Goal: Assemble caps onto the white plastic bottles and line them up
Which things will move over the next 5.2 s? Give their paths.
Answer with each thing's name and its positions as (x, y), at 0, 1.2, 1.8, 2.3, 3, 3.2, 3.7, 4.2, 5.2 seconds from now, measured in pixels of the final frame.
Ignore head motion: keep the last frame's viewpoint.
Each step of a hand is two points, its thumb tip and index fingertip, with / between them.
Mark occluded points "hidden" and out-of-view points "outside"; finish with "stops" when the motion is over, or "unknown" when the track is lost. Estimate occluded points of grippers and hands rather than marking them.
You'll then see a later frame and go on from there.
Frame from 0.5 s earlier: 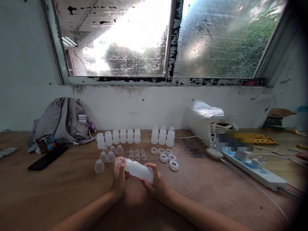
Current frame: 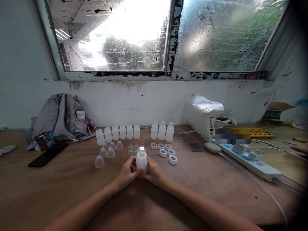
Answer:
white baby bottle with clear cap: (141, 160) (145, 131) stops
white screw ring: (173, 160) (173, 160) (173, 160) (173, 160) (151, 159) (148, 151) (143, 165) (142, 163) (136, 164)
clear silicone nipple: (131, 152) (131, 152) (131, 152) (131, 152) (142, 161) (142, 167) (141, 165) (141, 164) (139, 164)
left hand: (143, 169)/(140, 159) (137, 168)/(136, 159) (139, 166)/(135, 154) (135, 160)/(133, 151) (142, 170)/(144, 161) (142, 175)/(146, 166) (140, 168)/(139, 169) (143, 174)/(142, 160) (140, 171)/(138, 161)
right hand: (140, 175)/(141, 162) (144, 123)/(144, 120) (146, 124)/(146, 121) (161, 144)/(162, 142) (152, 161)/(150, 156) (151, 155)/(150, 149) (144, 171)/(141, 162) (144, 163)/(145, 164) (144, 165)/(146, 169)

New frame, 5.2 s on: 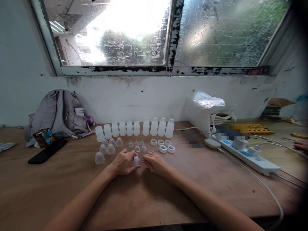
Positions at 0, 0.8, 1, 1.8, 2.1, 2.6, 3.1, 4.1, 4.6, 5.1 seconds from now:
white plastic bottle: (137, 128) (137, 128) (137, 128) (137, 128) (140, 128) (134, 154) (138, 154) (139, 157) (142, 164) (148, 169)
white screw ring: (136, 160) (137, 159) (138, 156) (148, 160) (148, 159) (149, 156) (151, 144) (149, 154) (150, 152) (158, 150)
clear silicone nipple: (139, 160) (140, 159) (141, 156) (147, 159) (147, 159) (148, 155) (149, 155) (152, 154) (153, 149) (159, 148)
left hand: (140, 167)/(138, 157) (140, 166)/(138, 156) (139, 165)/(140, 152) (136, 125)/(137, 122) (140, 123)/(140, 123) (136, 150)/(137, 146) (140, 157)/(140, 146) (141, 162)/(140, 152) (145, 161)/(146, 161) (153, 172)/(155, 170)
right hand: (144, 161)/(146, 165) (144, 159)/(145, 162) (145, 157)/(145, 158) (146, 165)/(146, 157) (147, 165)/(147, 156) (147, 160)/(148, 155) (154, 146)/(152, 141) (152, 147)/(156, 156) (152, 154)/(147, 148) (152, 149)/(150, 151)

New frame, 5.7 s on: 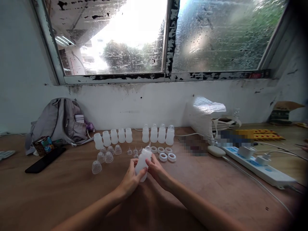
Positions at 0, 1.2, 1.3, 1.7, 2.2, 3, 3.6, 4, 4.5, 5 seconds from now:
white plastic bottle: (143, 165) (150, 156) (150, 157) (147, 162) (147, 164) (148, 173) (136, 145) (138, 133) stops
white screw ring: (147, 152) (138, 155) (138, 157) (134, 164) (134, 166) (135, 177) hidden hidden hidden hidden
clear dome cap: (97, 167) (124, 154) (127, 158) (127, 164) (127, 167) (128, 178) (128, 133) hidden hidden hidden
clear silicone nipple: (149, 148) (133, 154) (133, 157) (129, 164) hidden hidden hidden hidden hidden hidden
left hand: (146, 168)/(143, 162) (122, 154)/(122, 152) (125, 157)/(126, 153) (126, 162)/(129, 159) (130, 171)/(130, 163) (135, 186)/(132, 176) (130, 141)/(133, 132) (136, 130)/(141, 125) (141, 128)/(141, 126) (138, 125)/(144, 119)
right hand: (146, 158)/(143, 152) (151, 158)/(152, 151) (152, 159)/(153, 152) (148, 165)/(149, 157) (149, 163)/(150, 158) (151, 165)/(152, 166) (147, 160)/(147, 150) (157, 154)/(155, 149) (159, 154)/(155, 150) (161, 153)/(159, 150)

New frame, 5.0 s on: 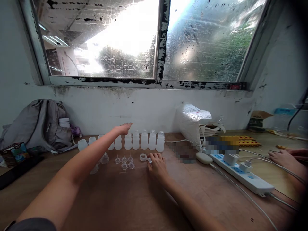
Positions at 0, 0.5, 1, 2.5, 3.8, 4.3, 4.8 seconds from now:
white screw ring: (150, 160) (150, 165) (141, 164) (125, 184) (119, 171) (129, 174) (135, 177)
clear silicone nipple: (125, 166) (125, 167) (131, 174) (129, 182) (121, 169) (130, 172) (135, 175)
left hand: (127, 131)/(134, 124) (125, 173)/(129, 163) (127, 184)/(134, 177) (129, 191)/(130, 177) (121, 178)/(122, 166) (127, 184)/(131, 172) (120, 138)/(120, 136)
right hand: (150, 161)/(148, 158) (150, 165)/(153, 164) (141, 166)/(142, 161) (135, 183)/(133, 186) (129, 174)/(130, 171) (130, 174)/(130, 173) (135, 173)/(135, 171)

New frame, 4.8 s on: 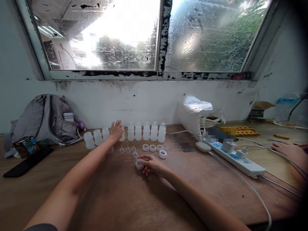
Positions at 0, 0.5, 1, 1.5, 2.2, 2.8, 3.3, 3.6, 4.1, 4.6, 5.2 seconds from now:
white plastic bottle: (122, 134) (122, 140) (127, 163) (128, 165) (123, 169) (123, 170) (125, 170) (128, 166) (131, 179) (135, 171) (137, 160)
white screw ring: (140, 164) (140, 165) (140, 164) (138, 155) (135, 164) (136, 165) (137, 164) (137, 160) (140, 163) (142, 160) (139, 149)
clear silicone nipple: (140, 163) (140, 164) (141, 163) (141, 153) (140, 162) (140, 163) (141, 160) (141, 158) (145, 158) (146, 155) (140, 144)
left hand: (124, 130)/(124, 128) (122, 136)/(123, 135) (131, 174)/(128, 153) (129, 169)/(129, 160) (126, 164)/(129, 167) (127, 164)/(130, 167) (128, 167)/(131, 166) (132, 174)/(132, 162) (134, 171)/(140, 180) (140, 177)/(140, 169) (131, 171)/(135, 160)
right hand: (139, 161)/(139, 159) (140, 170)/(140, 162) (139, 168)/(140, 161) (140, 159)/(138, 151) (137, 166)/(137, 164) (139, 160)/(144, 163) (138, 162)/(135, 161) (138, 165)/(135, 157) (138, 166)/(131, 163) (137, 161)/(136, 161) (134, 166)/(135, 156)

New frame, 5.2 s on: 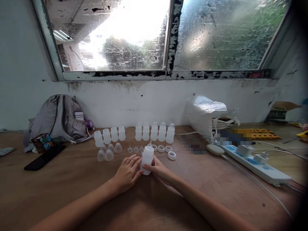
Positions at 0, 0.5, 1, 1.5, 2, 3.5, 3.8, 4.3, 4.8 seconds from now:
white plastic bottle: (147, 160) (150, 155) (147, 164) (148, 170) (147, 172) (132, 133) stops
white screw ring: (149, 149) (139, 151) (135, 164) (135, 170) (134, 170) hidden hidden hidden hidden
white screw ring: (172, 155) (172, 155) (172, 155) (172, 155) (172, 155) (172, 155) (172, 155) (171, 155) (153, 155)
clear dome cap: (109, 155) (120, 153) (127, 164) (128, 170) (128, 169) hidden hidden (132, 125) (132, 125)
clear silicone nipple: (150, 144) (134, 150) (130, 164) hidden hidden hidden hidden hidden hidden
clear silicone nipple: (143, 154) (143, 154) (143, 154) (143, 154) (143, 154) (143, 154) (143, 154) (144, 155) (144, 164)
left hand: (141, 171)/(144, 160) (120, 155)/(121, 148) (129, 168)/(128, 160) (132, 176)/(132, 166) (132, 175)/(133, 164) (133, 123)/(132, 121) (134, 126)/(133, 121) (149, 157)/(144, 152) (144, 164)/(144, 162)
right hand: (144, 166)/(144, 156) (149, 155)/(150, 152) (147, 164)/(148, 161) (147, 164)/(149, 167) (150, 163)/(149, 170) (150, 158)/(148, 156) (153, 157)/(151, 154) (171, 151)/(173, 146) (156, 156)/(157, 153)

